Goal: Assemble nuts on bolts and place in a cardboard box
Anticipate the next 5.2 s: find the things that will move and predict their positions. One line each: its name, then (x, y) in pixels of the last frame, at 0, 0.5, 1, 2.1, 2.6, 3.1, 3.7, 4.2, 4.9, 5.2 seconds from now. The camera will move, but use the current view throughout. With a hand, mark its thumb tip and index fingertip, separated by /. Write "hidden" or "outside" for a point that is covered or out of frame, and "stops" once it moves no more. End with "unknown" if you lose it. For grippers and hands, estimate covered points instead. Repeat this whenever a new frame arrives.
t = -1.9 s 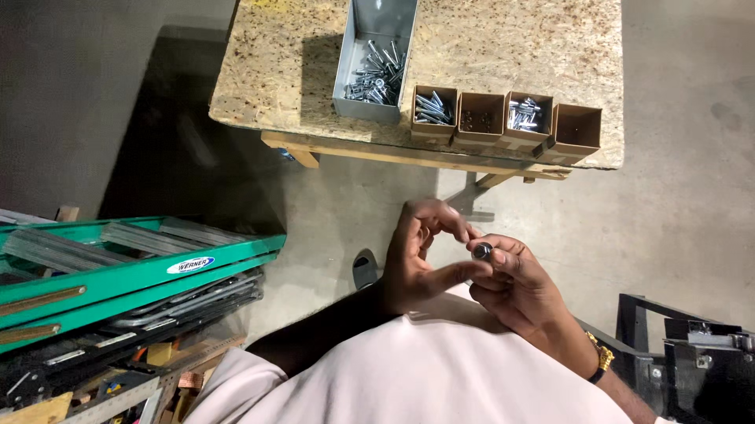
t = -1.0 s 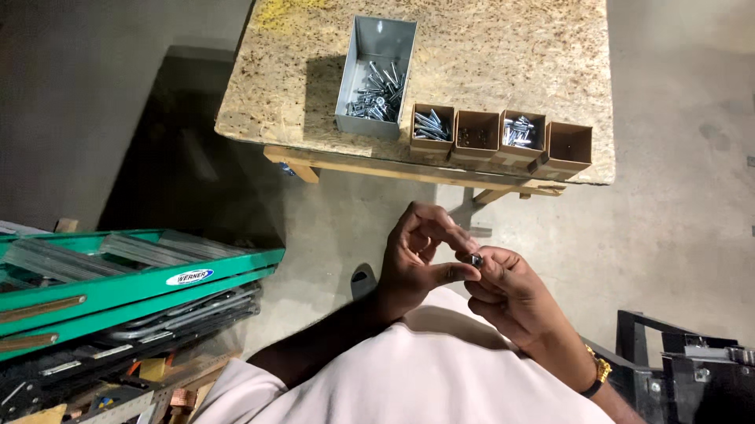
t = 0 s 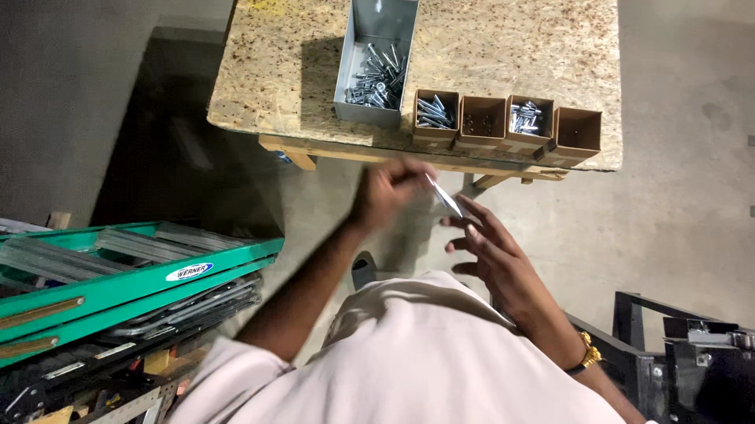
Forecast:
silver bolt: hidden hidden hidden (615, 250) (692, 289) (683, 284) (605, 264) (664, 301) (726, 354) (730, 352)
silver metal sleeve: hidden hidden hidden hidden hidden hidden (619, 257) (662, 308) (724, 359) (728, 357)
left hand: (431, 179)/(434, 178) (364, 89)/(360, 86) (445, 129)/(442, 123) (547, 137)/(548, 136) (525, 108)/(515, 95) (647, 157)/(649, 154) (617, 275)/(658, 244) (596, 160)/(594, 154) (535, 140)/(533, 144) (536, 141)/(531, 144)
right hand: (469, 229)/(459, 198) (555, 257)/(551, 248) (571, 270)/(571, 261) (619, 265)/(598, 265) (693, 303)/(671, 312) (696, 301)/(688, 285) (635, 259)/(585, 247) (682, 304)/(650, 315) (739, 358)/(700, 361) (744, 355)/(708, 360)

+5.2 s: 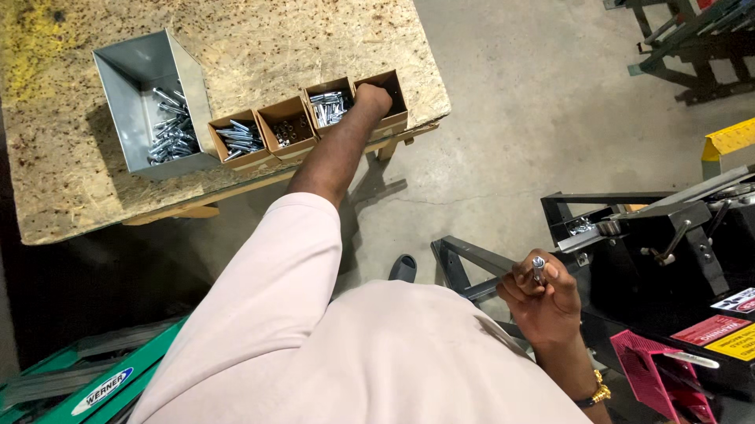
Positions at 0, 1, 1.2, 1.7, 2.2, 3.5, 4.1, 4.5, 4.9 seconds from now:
silver bolt: (539, 269) (455, 223) (407, 226) (358, 240) (375, 226) (411, 250) (330, 260) (272, 279) (257, 294)
silver metal sleeve: (539, 274) (459, 228) (433, 232) (363, 245) hidden hidden (335, 260) (275, 278) (259, 293)
flat metal washer: hidden (418, 225) (378, 236) (334, 241) (373, 225) (409, 251) (317, 262) (265, 279) (248, 295)
dark hex nut: hidden hidden hidden hidden hidden hidden (252, 289) (203, 306) (189, 321)
left hand: (381, 104)/(380, 108) (419, 228)/(416, 229) (372, 239)/(373, 243) (297, 261)/(306, 264) (329, 251)/(320, 233) (307, 119)/(311, 112) (266, 297)/(242, 275) (211, 318)/(190, 289) (207, 333)/(175, 306)
right hand: (548, 268)/(527, 283) (468, 228)/(452, 221) (421, 231)/(408, 226) (367, 234)/(344, 228) (386, 229)/(366, 222) (416, 255)/(405, 245) (310, 279)/(313, 254) (271, 278)/(271, 272) (264, 288)/(274, 286)

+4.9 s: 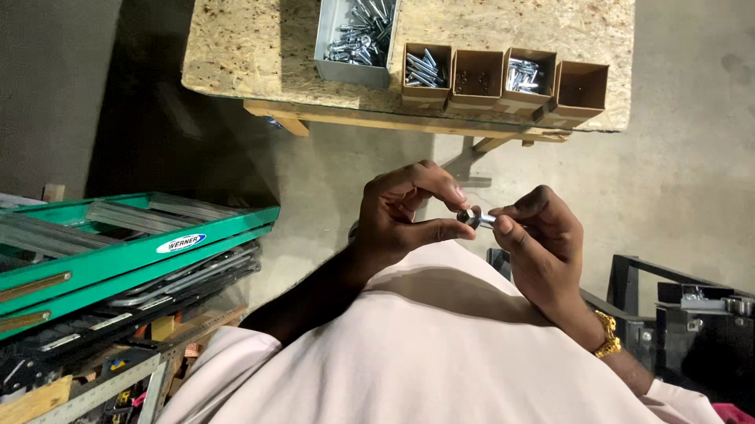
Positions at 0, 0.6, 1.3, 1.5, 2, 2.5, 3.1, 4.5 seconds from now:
silver bolt: (486, 219) (501, 225) (503, 230) (503, 230) (505, 230) (493, 229) stops
silver metal sleeve: (490, 220) (505, 226) hidden hidden hidden hidden hidden hidden
flat metal washer: (475, 217) (493, 221) (497, 228) (500, 230) (500, 230) (488, 229) (492, 222) (489, 229)
dark hex nut: (465, 216) (490, 222) (498, 227) (498, 229) (494, 226) (490, 225) (490, 220) (484, 225)
left hand: (472, 232)/(462, 196) (493, 236)/(495, 213) (501, 242)/(489, 224) (509, 251)/(493, 235) (500, 238)/(490, 193) (482, 225)/(479, 175) (493, 238)/(482, 174) (488, 235)/(493, 193)
right hand: (502, 217)/(506, 220) (516, 218)/(511, 223) (522, 224)/(509, 229) (523, 226)/(510, 228) (529, 218)/(518, 221) (523, 222)/(518, 234) (519, 222)/(516, 230) (514, 215)/(504, 227)

